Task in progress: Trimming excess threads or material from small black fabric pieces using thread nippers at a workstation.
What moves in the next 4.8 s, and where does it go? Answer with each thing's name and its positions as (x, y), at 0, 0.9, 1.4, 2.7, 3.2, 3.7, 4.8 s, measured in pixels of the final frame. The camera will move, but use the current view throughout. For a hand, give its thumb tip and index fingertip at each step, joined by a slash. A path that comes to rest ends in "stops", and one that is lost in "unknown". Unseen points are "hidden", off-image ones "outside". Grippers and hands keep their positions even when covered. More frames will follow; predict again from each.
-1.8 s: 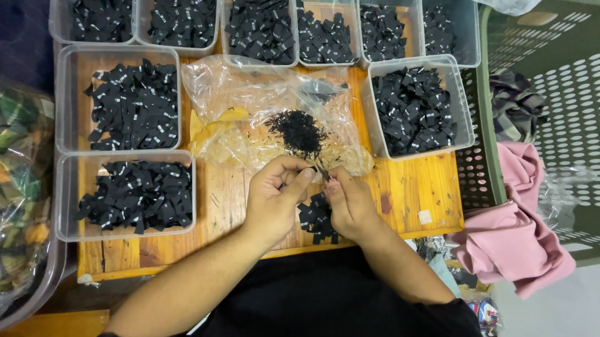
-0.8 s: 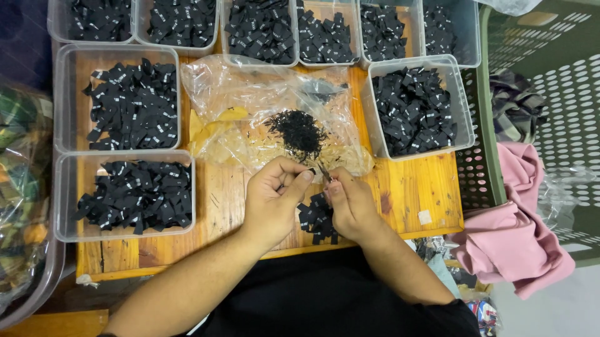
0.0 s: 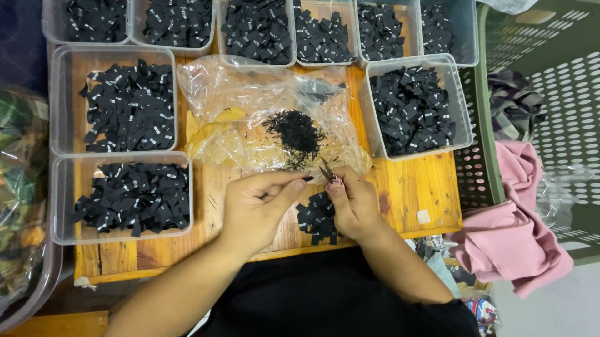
small black fabric label: (307, 179) (160, 141) hidden hidden hidden hidden hidden
left hand: (303, 185)/(307, 177) (152, 149)/(159, 142) (116, 159)/(148, 120) (304, 161)/(308, 142) (304, 161)/(301, 140) (312, 167)/(304, 144) (310, 166)/(304, 146)
right hand: (333, 178)/(323, 179) (333, 180)/(332, 147) (329, 182)/(330, 149) (335, 181)/(325, 189) (330, 180)/(323, 187) (333, 179)/(323, 187) (335, 179)/(324, 193)

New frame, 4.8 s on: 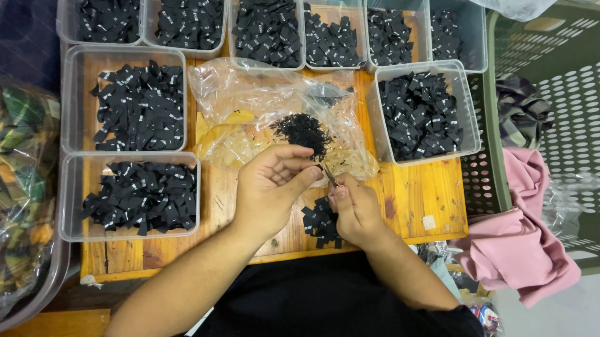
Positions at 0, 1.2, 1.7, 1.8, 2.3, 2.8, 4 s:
small black fabric label: (319, 168) (319, 168) (320, 168) (320, 168) (322, 169) (322, 169) (305, 165)

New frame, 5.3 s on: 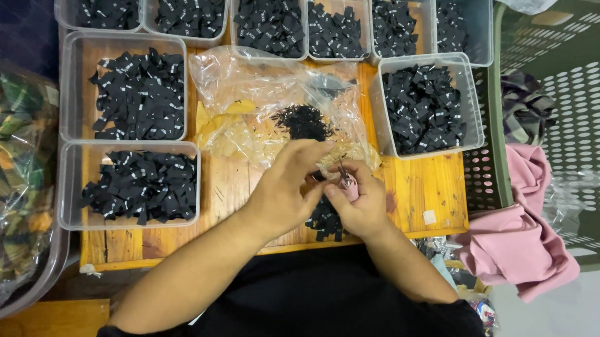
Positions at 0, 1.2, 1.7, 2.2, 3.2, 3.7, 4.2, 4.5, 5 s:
thread nippers with pink-wrapped handle: (348, 183) (366, 170) (367, 169) (368, 171) (362, 172) (341, 179) (334, 180) stops
small black fabric label: (318, 175) (333, 171) (335, 176) (336, 171) (335, 171) (316, 155) (320, 162) stops
left hand: (328, 179)/(332, 144) (329, 182)/(329, 147) (323, 175)/(333, 151) (331, 178)/(333, 165) (329, 174)/(330, 164) (313, 158)/(315, 149) (317, 165)/(319, 158) stops
right hand: (327, 183)/(333, 169) (343, 172)/(340, 167) (343, 171)/(340, 169) (343, 171)/(342, 166) (338, 172)/(337, 169) (346, 178)/(326, 188) (338, 178)/(328, 188) stops

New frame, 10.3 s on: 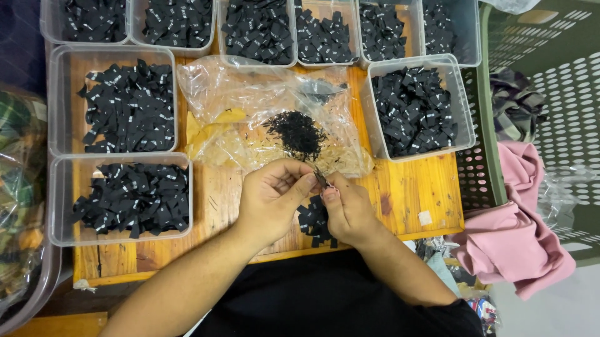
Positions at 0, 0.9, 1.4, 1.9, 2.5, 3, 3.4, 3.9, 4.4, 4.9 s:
thread nippers with pink-wrapped handle: (327, 187) (328, 187) (328, 187) (334, 183) (326, 186) (328, 185) (326, 187) (326, 187) (329, 184) (342, 179)
small black fabric label: (316, 174) (316, 174) (316, 174) (314, 171) (309, 168) (309, 169) (309, 171) (308, 172) (308, 170) (301, 161)
left hand: (314, 175)/(316, 171) (314, 177)/(316, 172) (315, 177)/(316, 171) (309, 173)/(313, 170) (306, 170)/(308, 167) (305, 171)/(307, 168) (303, 174)/(304, 168) (303, 176)/(305, 171) (304, 173)/(307, 166) (287, 161)/(305, 154)
right hand: (333, 183)/(322, 193) (331, 183)/(321, 193) (332, 184)/(322, 194) (342, 182)/(328, 197) (329, 183)/(322, 193) (332, 183)/(323, 193) (329, 185)/(322, 194) (329, 185)/(322, 194) (331, 182)/(323, 193) (351, 179)/(333, 193)

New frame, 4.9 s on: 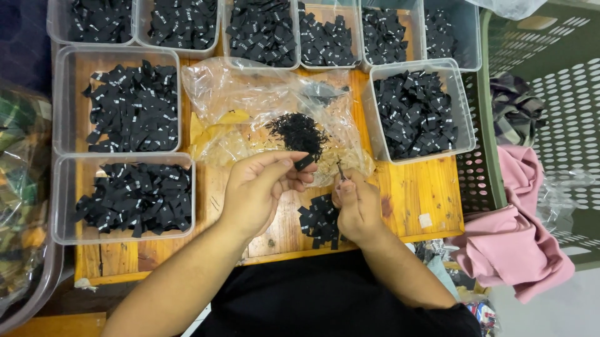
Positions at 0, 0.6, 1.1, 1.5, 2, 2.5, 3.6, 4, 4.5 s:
thread nippers with pink-wrapped handle: (344, 181) (344, 181) (343, 187) (340, 184) (350, 182) (360, 181) (354, 179) (350, 180) (344, 181)
small black fabric label: (304, 162) (304, 159) (287, 182) (132, 147) hidden hidden hidden hidden hidden
small black fabric label: hidden hidden hidden hidden hidden hidden (311, 158) (302, 169) (302, 163)
left hand: (289, 162)/(307, 155) (286, 161)/(304, 152) (281, 188)/(284, 182) (133, 144)/(138, 142) (153, 150)/(163, 140) (304, 223)/(312, 213) (309, 168)/(314, 148) (312, 171)/(314, 163) (308, 166)/(308, 149)
right hand: (352, 180)/(334, 194) (351, 181)/(332, 193) (346, 189)/(335, 196) (344, 187)/(331, 192) (358, 180)/(340, 190) (366, 179)/(345, 184) (361, 179)/(339, 184) (358, 182)/(335, 185) (347, 184)/(329, 187)

